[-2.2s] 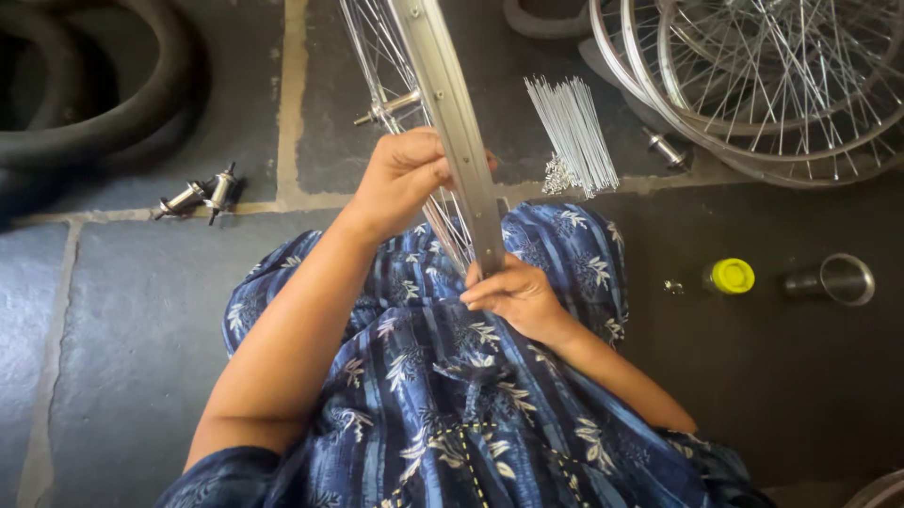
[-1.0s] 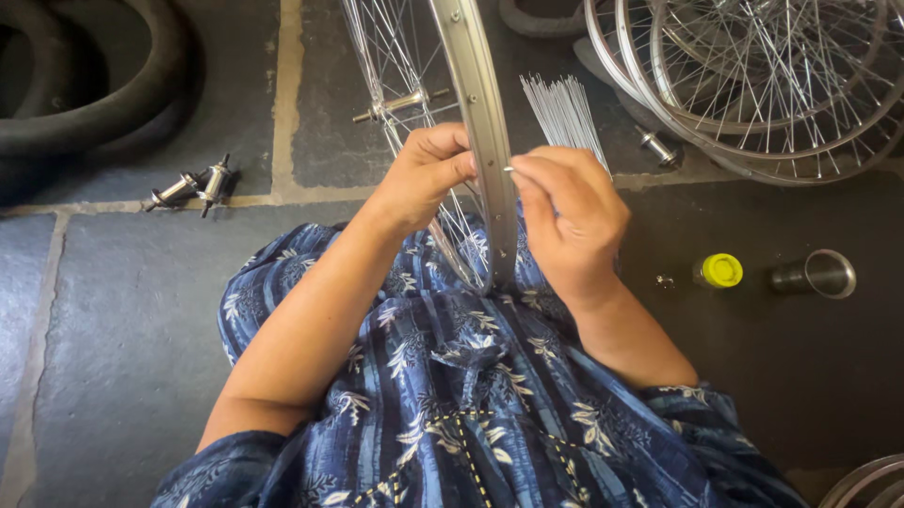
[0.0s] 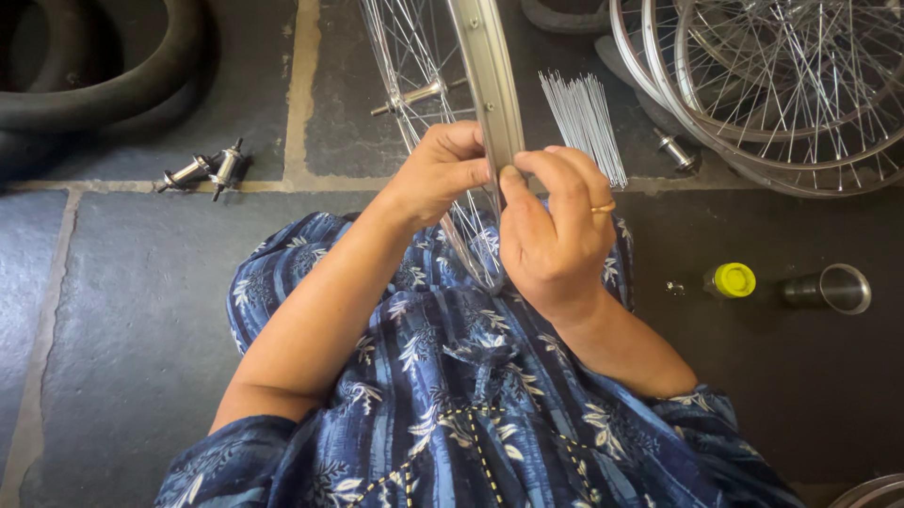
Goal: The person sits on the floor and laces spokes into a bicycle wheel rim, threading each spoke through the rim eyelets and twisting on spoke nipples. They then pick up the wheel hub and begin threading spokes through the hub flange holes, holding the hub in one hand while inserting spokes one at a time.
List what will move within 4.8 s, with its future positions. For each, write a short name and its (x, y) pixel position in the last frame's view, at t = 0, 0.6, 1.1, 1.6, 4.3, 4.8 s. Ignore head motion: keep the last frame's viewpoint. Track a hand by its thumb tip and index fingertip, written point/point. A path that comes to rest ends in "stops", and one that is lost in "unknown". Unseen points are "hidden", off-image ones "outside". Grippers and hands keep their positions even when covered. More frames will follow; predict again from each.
right hand: (519, 189)/(508, 171) (523, 205)/(506, 181) (484, 262)/(524, 248) (484, 262)/(512, 249) (407, 145)/(380, 109) unknown

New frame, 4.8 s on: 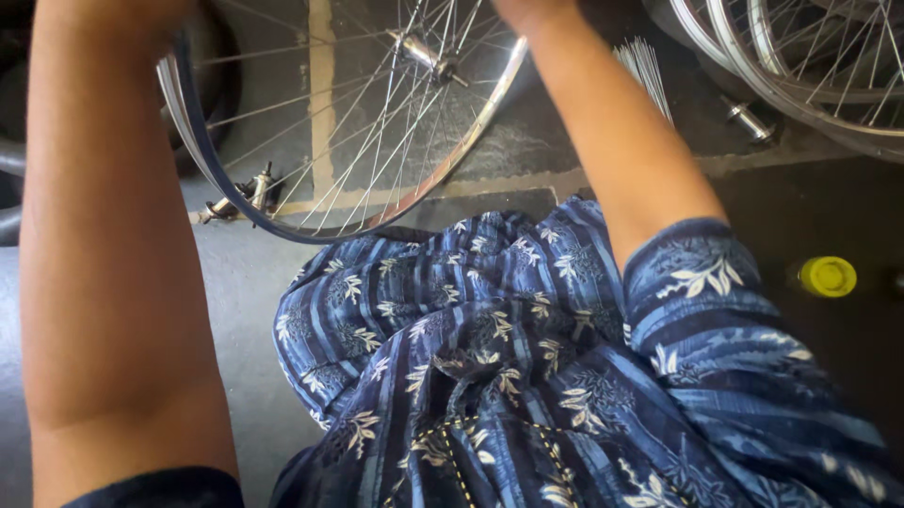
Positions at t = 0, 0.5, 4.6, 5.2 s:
laced silver bicycle wheel: hidden (395, 53) outside outside

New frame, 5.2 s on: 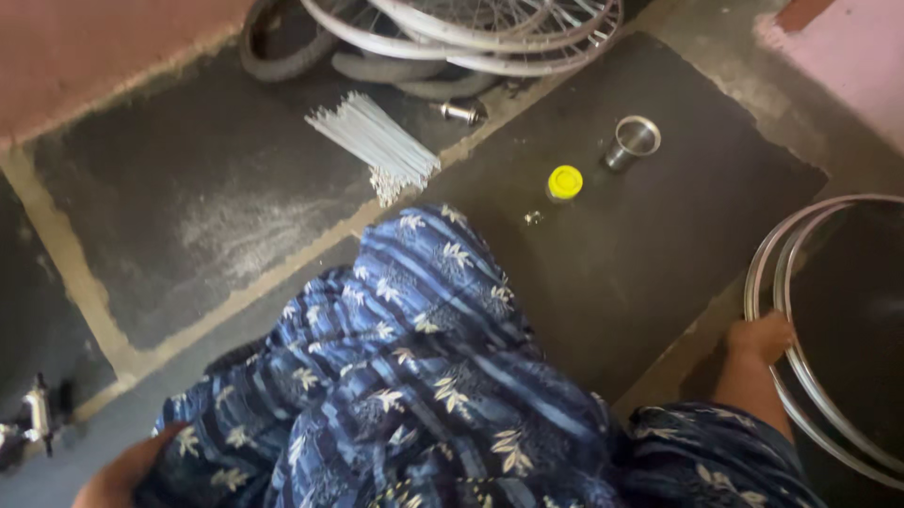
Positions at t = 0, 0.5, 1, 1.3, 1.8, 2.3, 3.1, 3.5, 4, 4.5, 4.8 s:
silver wheel hub: (459, 111) (459, 111) (459, 111) (459, 111) (459, 111) (459, 111) (459, 111) (459, 111) (459, 111) (470, 117) (469, 143)
left hand: (198, 410)/(166, 411) (192, 394)/(162, 427) (166, 367)/(113, 393) (125, 388)/(65, 427) (103, 481)/outside (117, 467)/outside (165, 420)/(135, 460) (159, 421)/(131, 461) (194, 454)/(164, 457) outside outside
right hand: (743, 314)/(765, 314) (596, 300)/(603, 277) (507, 317)/(504, 300) (526, 298)/(524, 284) (354, 228)/(350, 199) (302, 204)/(308, 199) (315, 353)/(316, 340) (318, 358)/(316, 346) (325, 283)/(318, 272) (465, 145)/(470, 106) (476, 148)/(478, 135)

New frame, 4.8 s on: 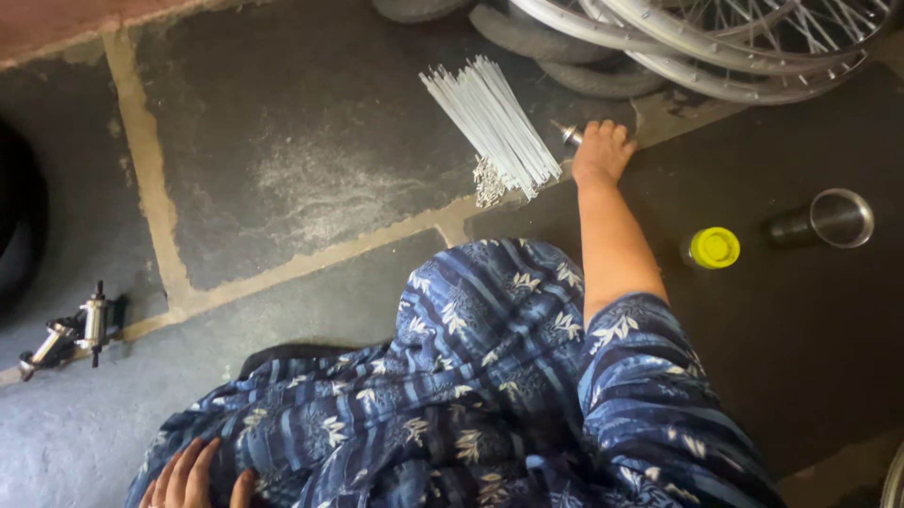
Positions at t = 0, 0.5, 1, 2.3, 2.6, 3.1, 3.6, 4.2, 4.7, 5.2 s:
silver wheel hub: (585, 138) (427, 166) (301, 324) (335, 310) (331, 312) (323, 304) (313, 290) (303, 298) stops
thin silver spoke: hidden hidden hidden hidden hidden (512, 70) (411, 195) (438, 283) (426, 314) (426, 315)
thin silver spoke: hidden hidden hidden hidden hidden (516, 74) (415, 196) (437, 287) (432, 315) (431, 316)
left hand: (248, 470)/(211, 443) (292, 382)/(259, 349) (322, 244)/(322, 227) (389, 302)/(370, 282) (380, 307)/(366, 286) (374, 292)/(357, 271) (378, 256)/(347, 246) stops
right hand: (585, 139)/(592, 125) (441, 169)/(435, 157) (342, 285)/(327, 242) (559, 140)/(575, 131) (559, 135)/(569, 136) (539, 113)/(535, 101) (428, 209)/(413, 197) (437, 303)/(430, 285) (432, 336)/(424, 316) (429, 339)/(421, 320)

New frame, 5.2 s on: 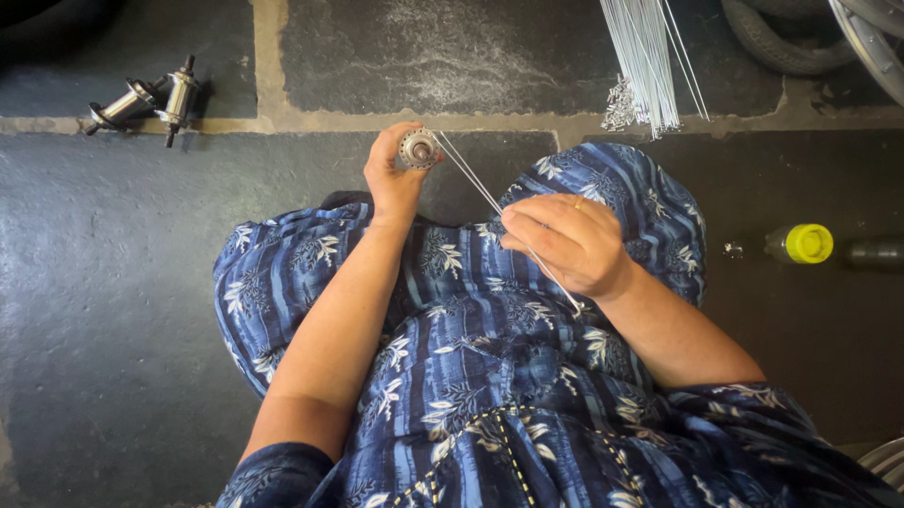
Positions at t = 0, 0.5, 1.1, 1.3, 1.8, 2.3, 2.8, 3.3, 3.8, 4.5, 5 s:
silver wheel hub: (418, 150) (424, 152) (408, 144) (407, 142) (406, 144) (409, 148) (410, 148) (415, 131) (402, 156) (310, 118) (346, 181)
thin silver spoke: (508, 217) (464, 185) hidden hidden hidden hidden hidden hidden hidden hidden (343, 140)
thin silver spoke: (513, 220) (480, 195) (486, 238) (477, 251) (475, 253) (466, 251) hidden hidden hidden hidden hidden
left hand: (441, 155)/(416, 129) (441, 159)/(421, 133) (437, 148)/(406, 129) (434, 145)/(405, 129) (431, 147)/(405, 133) (432, 148)/(409, 135) (434, 147)/(406, 137) (415, 135)/(402, 118) (403, 169)/(401, 134) (348, 133)/(344, 116) (380, 190)/(371, 159)
right hand: (498, 243)/(507, 219) (469, 197)/(475, 185) (482, 253)/(486, 245) (474, 260)/(476, 253) (470, 262)/(472, 255) (468, 258)/(462, 249) (440, 190)/(448, 131) (405, 158)/(425, 107) (413, 181)/(401, 130) (608, 98)/(615, 87) (623, 104)/(632, 103)

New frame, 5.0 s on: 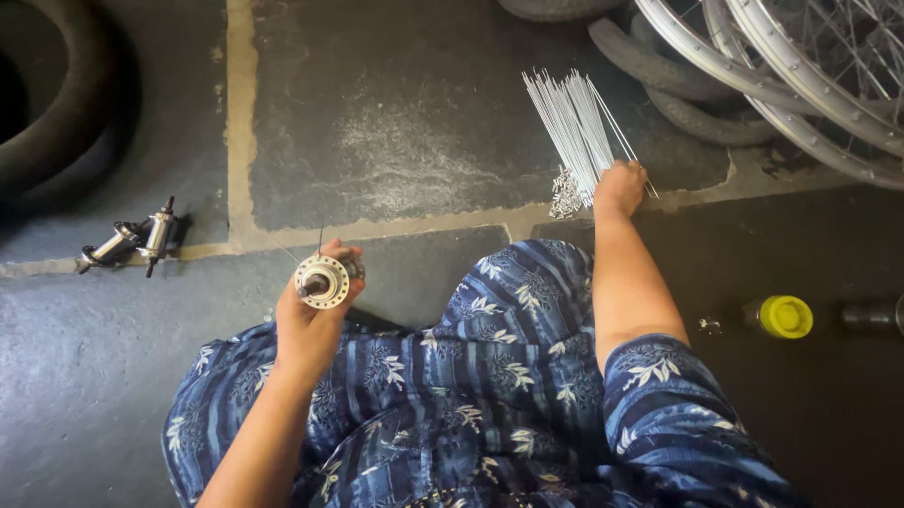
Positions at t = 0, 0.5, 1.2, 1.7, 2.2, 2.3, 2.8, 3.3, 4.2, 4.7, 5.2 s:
silver wheel hub: (325, 279) (355, 288) (376, 238) (384, 237) (391, 239) (392, 239) (395, 244) (383, 233) stops
thin silver spoke: (321, 243) (276, 282) (292, 241) (293, 219) (305, 216) (305, 214) (286, 217) (285, 229) (287, 235) stops
thin silver spoke: hidden hidden hidden (328, 181) (342, 180) (341, 179) (304, 175) (292, 184) (293, 188) stops
small bunch of silver spokes: hidden (616, 108) (576, 179) (494, 280) (476, 304) (475, 303) (430, 257) (491, 295) (454, 328) (452, 329) (444, 336)
left hand: (359, 284)/(348, 257) (372, 283)/(363, 260) (386, 237)/(377, 213) (406, 231)/(383, 204) (405, 232)/(396, 206) (407, 232)/(397, 207) (405, 238)/(395, 201) (391, 228)/(371, 189) stops
right hand: (605, 167)/(614, 165) (624, 158)/(622, 161) (597, 205)/(585, 186) (511, 330)/(509, 323) (494, 338)/(493, 337) (490, 338)/(487, 337) (443, 297)/(429, 279) (501, 341)/(495, 333) (461, 349)/(460, 339) (459, 348)/(457, 339) (449, 356)/(447, 347)

